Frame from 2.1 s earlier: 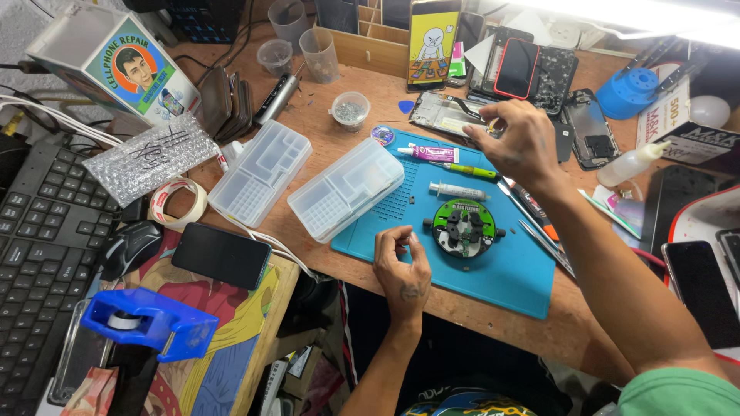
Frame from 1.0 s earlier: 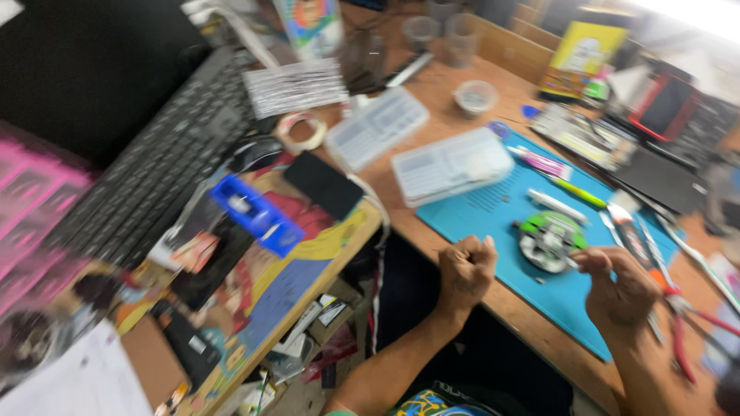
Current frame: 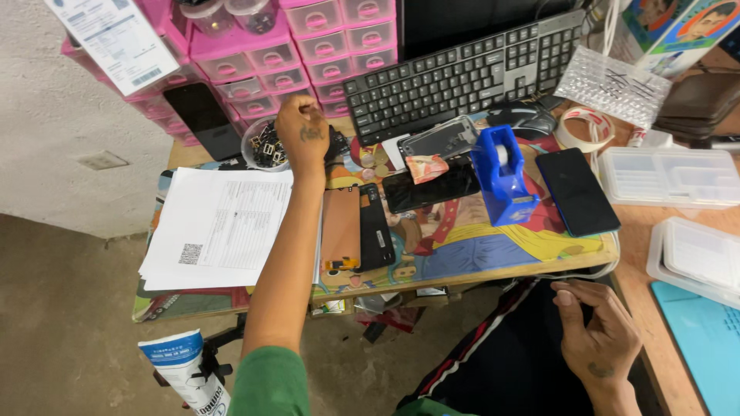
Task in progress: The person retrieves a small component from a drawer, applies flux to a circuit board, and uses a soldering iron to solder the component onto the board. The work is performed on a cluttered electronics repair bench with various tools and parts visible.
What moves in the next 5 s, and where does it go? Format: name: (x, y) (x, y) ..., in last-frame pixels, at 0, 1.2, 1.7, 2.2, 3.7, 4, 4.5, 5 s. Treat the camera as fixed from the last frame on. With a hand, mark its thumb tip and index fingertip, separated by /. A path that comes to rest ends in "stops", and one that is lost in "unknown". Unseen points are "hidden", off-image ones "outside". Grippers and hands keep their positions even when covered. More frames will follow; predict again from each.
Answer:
clear drawer with pink handle: (283, 80) (292, 72) (292, 74) (274, 98) (261, 77) stops
clear drawer with pink handle: (271, 58) (271, 58) (271, 58) (271, 58) (271, 58) (274, 58) (268, 75) (244, 72)
left hand: (315, 109)/(316, 103) (291, 79)/(288, 76) (284, 87)/(285, 77) (280, 141)/(277, 135) (269, 84)/(253, 81) (270, 70)/(263, 64) (264, 101)/(261, 98) (238, 115)/(232, 113)
right hand: (564, 291)/(564, 287) (483, 264)/(485, 258) (450, 252)/(451, 246) (418, 255)/(419, 246) (421, 254)/(422, 247) (402, 236)/(405, 231) (335, 140)/(336, 134) (338, 150)/(341, 142)

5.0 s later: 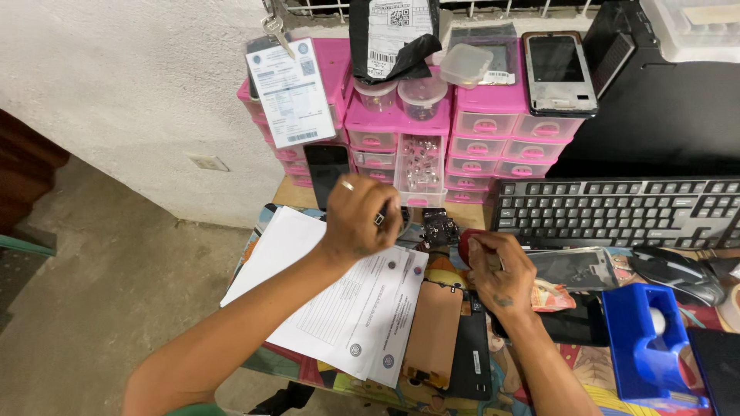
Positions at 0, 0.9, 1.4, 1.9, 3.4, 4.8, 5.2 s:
clear drawer with pink handle: (435, 192) (435, 192) (435, 192) (435, 192) (422, 227) (428, 203) (428, 203)
clear drawer with pink handle: (375, 174) (375, 174) (375, 174) (375, 174) (375, 174) (387, 203) (386, 205)
round clear tub of small metal parts: (386, 218) (386, 218) (389, 219) (391, 219) (372, 254) (379, 255) (379, 255)
left hand: (395, 198)/(391, 197) (409, 195)/(420, 185) (412, 208)/(404, 197) (409, 244)/(391, 187) (400, 247)/(403, 246) (385, 232)/(382, 232) (386, 238)/(387, 219)
right hand: (473, 242)/(479, 235) (469, 254)/(477, 249) (468, 257)/(474, 251) (471, 258)/(475, 252) (466, 272)/(471, 264) (471, 278)/(474, 270) (471, 279)/(474, 272)

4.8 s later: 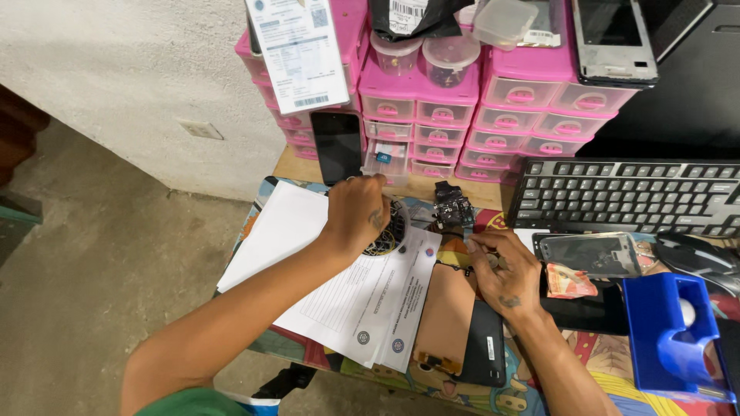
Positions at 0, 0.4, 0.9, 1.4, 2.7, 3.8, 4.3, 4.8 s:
clear drawer with pink handle: (386, 162) (385, 165) (396, 148) (397, 136) stops
clear drawer with pink handle: (519, 94) (519, 94) (519, 94) (519, 94) (528, 96) (505, 65) stops
clear drawer with pink handle: (591, 101) (591, 101) (591, 101) (591, 101) (591, 101) (598, 107) (587, 107) (582, 116)
left hand: (381, 196)/(379, 196) (383, 202)/(384, 182) (383, 159)/(384, 146) (452, 177)/(455, 160) (493, 173)/(508, 158) (495, 123)/(502, 107) (504, 129)/(508, 109) (496, 131)/(503, 116)
right hand: (472, 244)/(475, 235) (472, 244)/(475, 237) (474, 244)/(477, 237) (498, 229)/(504, 220) (561, 177)/(570, 158) (581, 161)/(573, 156) (568, 160)/(561, 156) (561, 170)/(552, 158)

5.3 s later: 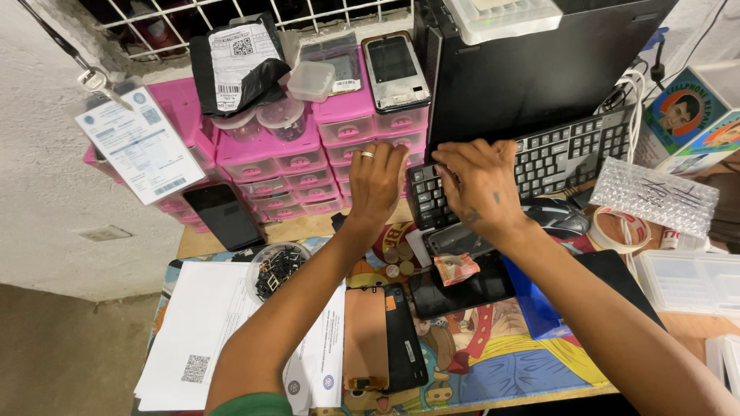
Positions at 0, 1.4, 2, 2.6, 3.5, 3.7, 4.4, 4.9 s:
clear drawer with pink handle: (408, 142) (416, 187) (418, 185) (424, 177) (433, 166) (476, 189) hidden hidden
tiny metal connector: hidden hidden (417, 163) (452, 221) (698, 367) outside outside outside
left hand: (406, 155)/(402, 147) (426, 225)/(427, 219) (428, 225)/(427, 221) (433, 214)/(427, 210) (450, 183)/(451, 173) (630, 321)/(635, 308) outside outside
right hand: (441, 170)/(436, 156) (430, 167)/(425, 166) (426, 171)/(425, 169) (466, 237)/(460, 214) (715, 383)/(725, 376) outside outside outside

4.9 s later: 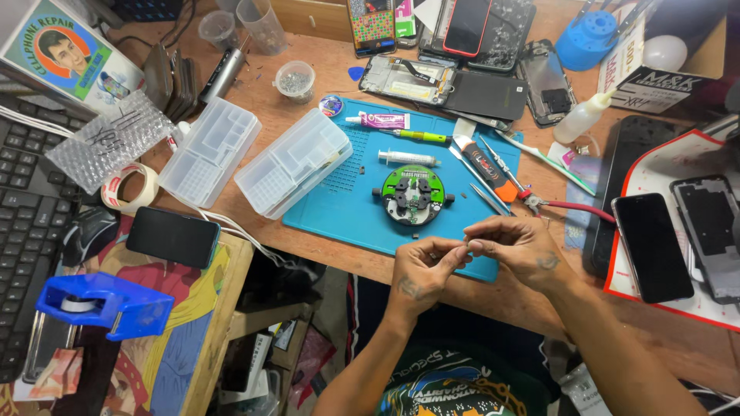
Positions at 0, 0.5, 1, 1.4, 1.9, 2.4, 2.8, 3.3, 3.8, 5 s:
tiny metal connector: (467, 244) (462, 241) (464, 236) (456, 232) (378, 221) (359, 223) (360, 225) (360, 225) (428, 231) (415, 213)
left hand: (465, 249)/(469, 247) (458, 245)/(463, 243) (464, 239)/(467, 240) (457, 242)/(452, 241) (375, 227)/(369, 227) (334, 213)/(327, 215) (337, 216)/(335, 207) (368, 231)/(363, 225) (426, 238)/(421, 238) (379, 206)/(381, 212)
right hand: (477, 246)/(470, 233) (473, 242)/(463, 231) (475, 237)/(465, 227) (468, 240)/(459, 227) (391, 225)/(384, 214) (374, 231)/(364, 227) (388, 215)/(383, 210) (452, 239)/(447, 232) (442, 248)/(436, 230) (422, 221)/(421, 210)

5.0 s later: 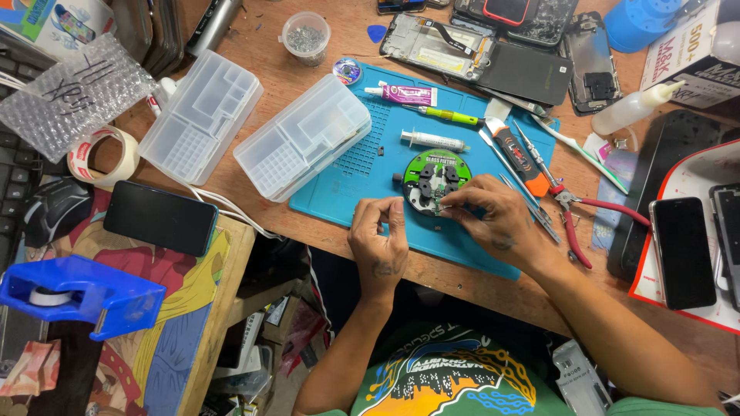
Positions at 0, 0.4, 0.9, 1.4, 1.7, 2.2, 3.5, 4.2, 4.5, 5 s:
left hand: (401, 200)/(401, 205) (400, 199)/(400, 202) (405, 201)/(403, 205) (403, 202)/(403, 207) (404, 203)/(403, 206) (402, 203)/(401, 207) (412, 210)/(407, 206) (445, 222)/(430, 211) (451, 211)/(430, 211) (449, 206)/(434, 209)
right hand: (446, 215)/(445, 202) (445, 214)/(443, 202) (442, 216)/(442, 201) (442, 216)/(444, 201) (456, 216)/(448, 203) (461, 217)/(439, 206) (460, 210)/(456, 199) (459, 210)/(456, 198) (460, 211)/(460, 199) (462, 212)/(464, 198)

